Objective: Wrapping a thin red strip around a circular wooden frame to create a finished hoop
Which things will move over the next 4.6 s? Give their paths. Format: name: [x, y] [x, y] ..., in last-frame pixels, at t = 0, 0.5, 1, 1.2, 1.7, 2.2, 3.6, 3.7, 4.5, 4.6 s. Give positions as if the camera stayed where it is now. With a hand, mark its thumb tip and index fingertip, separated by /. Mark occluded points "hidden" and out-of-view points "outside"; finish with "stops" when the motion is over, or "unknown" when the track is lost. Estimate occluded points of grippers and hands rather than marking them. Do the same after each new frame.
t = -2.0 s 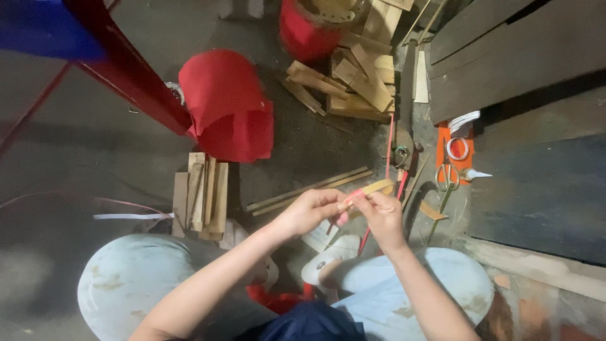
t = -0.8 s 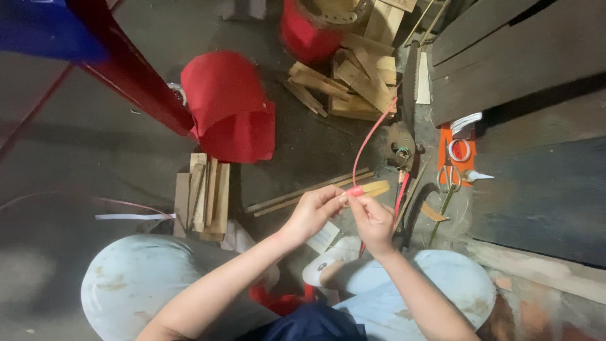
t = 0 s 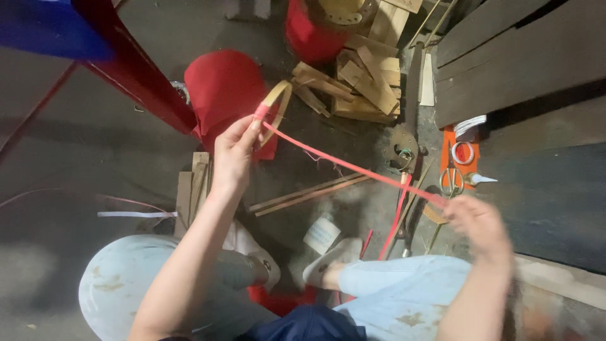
thin wooden hoop: [271, 115] [329, 148] [334, 169] [338, 175] [333, 193] [353, 223] [344, 197] [348, 193] [365, 187] [363, 189]
thin red wrapping strip: [352, 167] [326, 192] [335, 198] [343, 185] [360, 176] [354, 226] [339, 179] [342, 181] [357, 186] [359, 186]
left hand: [260, 123]/[266, 117] [317, 159]/[320, 154] [337, 183]/[334, 180] [337, 190]/[333, 189] [340, 210]/[341, 210] [350, 230]/[342, 228] [331, 176]/[333, 174] [336, 179]/[337, 176] [350, 204]/[349, 190] [353, 206]/[350, 196]
right hand: [448, 206]/[441, 209] [377, 184]/[373, 171] [340, 198]/[328, 201] [349, 193]/[335, 197] [345, 191]/[342, 194] [343, 209]/[347, 217] [334, 194]/[330, 180] [332, 192]/[328, 180] [355, 190]/[356, 208] [357, 189]/[361, 211]

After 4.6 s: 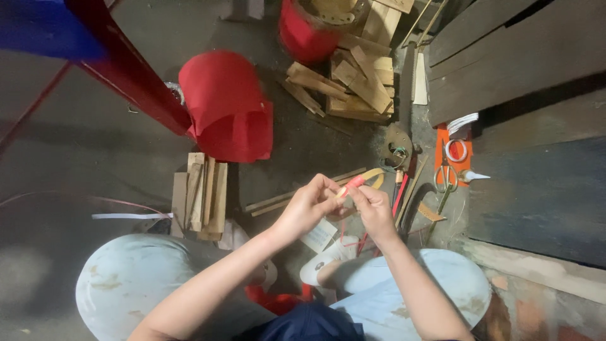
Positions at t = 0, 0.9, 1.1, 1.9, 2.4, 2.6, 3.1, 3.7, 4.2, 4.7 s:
thin wooden hoop: [357, 188] [353, 186] [350, 184] [333, 178] [319, 180] [303, 181] [337, 209] [346, 214] [354, 210] [350, 198]
thin red wrapping strip: [353, 185] [356, 184] [351, 184] [313, 149] [243, 185] [369, 197] [331, 145] [358, 152] [378, 163] [305, 160]
left hand: [348, 204]/[344, 194] [347, 192]/[350, 205] [339, 192]/[340, 202] [336, 202]/[324, 204] [333, 210]/[324, 210] [320, 200]/[310, 206] [331, 185]/[320, 203] [336, 187]/[332, 203] [345, 204]/[345, 213] [345, 209]/[347, 213]
right hand: [351, 187]/[355, 209] [348, 188]/[340, 203] [347, 192]/[337, 200] [360, 203]/[347, 202] [349, 201]/[337, 203] [403, 203]/[389, 198] [435, 175]/[428, 157] [337, 200]/[328, 202] [348, 205]/[343, 214] [351, 207]/[348, 221]

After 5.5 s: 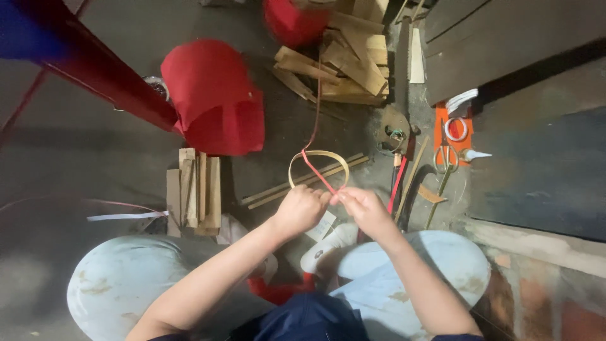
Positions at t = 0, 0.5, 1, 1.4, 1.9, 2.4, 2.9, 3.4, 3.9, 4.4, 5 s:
thin wooden hoop: [318, 172] [290, 167] [327, 196] [347, 207] [346, 206] [356, 210] [362, 214] [360, 197] [327, 165] [335, 182] [340, 185]
thin red wrapping strip: [311, 163] [338, 188] [298, 149] [302, 138] [344, 186] [350, 188] [360, 173] [348, 167] [321, 171] [336, 168] [327, 165]
left hand: [327, 203]/[323, 206] [306, 188]/[300, 193] [321, 177]/[319, 193] [334, 187]/[331, 200] [334, 189]/[334, 199] [345, 198]/[347, 206] [347, 201]/[345, 211] [346, 201]/[348, 210] [333, 189]/[332, 188] [336, 190]/[335, 192] [343, 183]/[347, 191]
right hand: [341, 195]/[332, 201] [368, 202]/[358, 193] [417, 185]/[394, 182] [327, 200]/[318, 173] [336, 194]/[335, 200] [355, 197]/[346, 207] [355, 201]/[353, 205] [357, 202]/[351, 207] [348, 203]/[338, 200] [349, 211]/[338, 207] [347, 211]/[336, 209]

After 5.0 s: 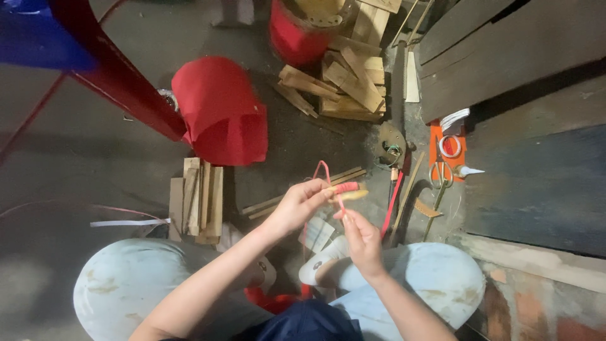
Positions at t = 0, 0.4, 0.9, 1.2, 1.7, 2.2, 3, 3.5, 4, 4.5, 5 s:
thin wooden hoop: [339, 192] [327, 178] [308, 174] [320, 168] [283, 128] [325, 194] [350, 210] [350, 201] [346, 183] [340, 178] [346, 191]
thin red wrapping strip: [327, 174] [325, 176] [327, 188] [353, 199] [281, 203] [351, 122] [352, 158] [348, 185] [317, 162] [304, 171] [294, 179]
left hand: [342, 191]/[346, 198] [333, 204]/[333, 203] [324, 201]/[318, 204] [333, 201]/[325, 205] [273, 134]/[280, 139] [324, 175]/[322, 188] [336, 194]/[336, 201] [339, 196]/[344, 204] [339, 204]/[339, 206] [340, 206]/[339, 208] [334, 194]/[331, 206]
right hand: [345, 220]/[335, 218] [352, 207]/[340, 206] [347, 196]/[338, 198] [370, 212]/[361, 202] [308, 273]/[301, 285] [413, 167]/[417, 159] [327, 188]/[325, 196] [347, 200]/[339, 205] [342, 198]/[339, 201] [346, 198]/[340, 200] [340, 201]/[334, 201]

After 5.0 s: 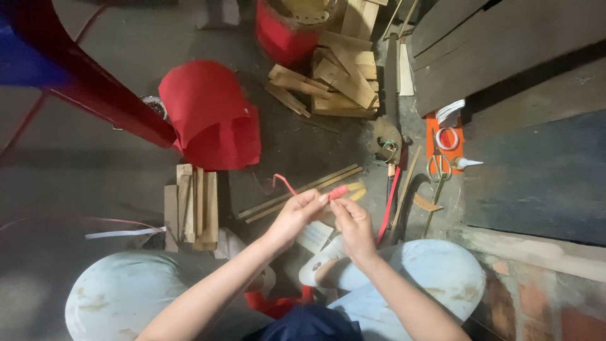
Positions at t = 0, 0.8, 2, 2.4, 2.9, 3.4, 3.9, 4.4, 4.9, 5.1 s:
thin wooden hoop: [339, 193] [326, 180] [235, 133] [314, 206] [334, 211] [332, 213] [330, 211] [329, 186] [300, 170] [308, 182]
thin red wrapping strip: [286, 183] [292, 185] [313, 170] [326, 154] [282, 154] [331, 193] [335, 195] [334, 192] [323, 196] [322, 155]
left hand: [326, 197]/[324, 209] [325, 199]/[321, 202] [261, 161]/[258, 167] [316, 188]/[313, 204] [320, 191]/[317, 203] [318, 199]/[321, 204] [324, 205]/[324, 192] [327, 204]/[326, 199] [309, 197]/[307, 194] [315, 206]/[313, 205]
right hand: [333, 203]/[327, 203] [335, 205]/[329, 203] [356, 221]/[354, 222] [401, 187]/[395, 190] [312, 199]/[306, 182] [325, 204]/[321, 205] [331, 200]/[326, 204] [332, 204]/[329, 205] [331, 206]/[322, 208] [333, 205]/[323, 207]

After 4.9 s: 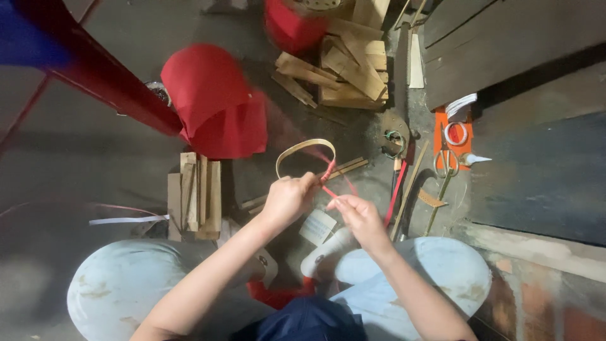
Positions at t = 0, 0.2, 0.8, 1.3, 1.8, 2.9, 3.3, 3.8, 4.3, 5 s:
thin wooden hoop: [306, 162] [314, 175] [306, 177] [323, 205] [343, 206] [348, 175] [335, 171] [332, 172] [324, 170] [279, 173]
thin red wrapping strip: [329, 189] [329, 148] [337, 188] [313, 122] [301, 146] [344, 180] [331, 180] [334, 185] [345, 140] [401, 159]
left hand: [314, 190]/[312, 187] [319, 199]/[317, 198] [316, 200]/[313, 197] [322, 186]/[324, 199] [326, 185]/[324, 195] [338, 199]/[342, 181] [339, 198]/[343, 196] [329, 183]/[335, 174] [326, 197]/[323, 198] [294, 189]/[300, 187]
right hand: [336, 200]/[327, 202] [338, 199]/[328, 201] [347, 186]/[337, 185] [443, 155]/[459, 141] [320, 194]/[313, 184] [344, 190]/[341, 202] [343, 191]/[338, 198] [334, 195]/[326, 192] [348, 193]/[335, 194] [452, 173]/[451, 155]

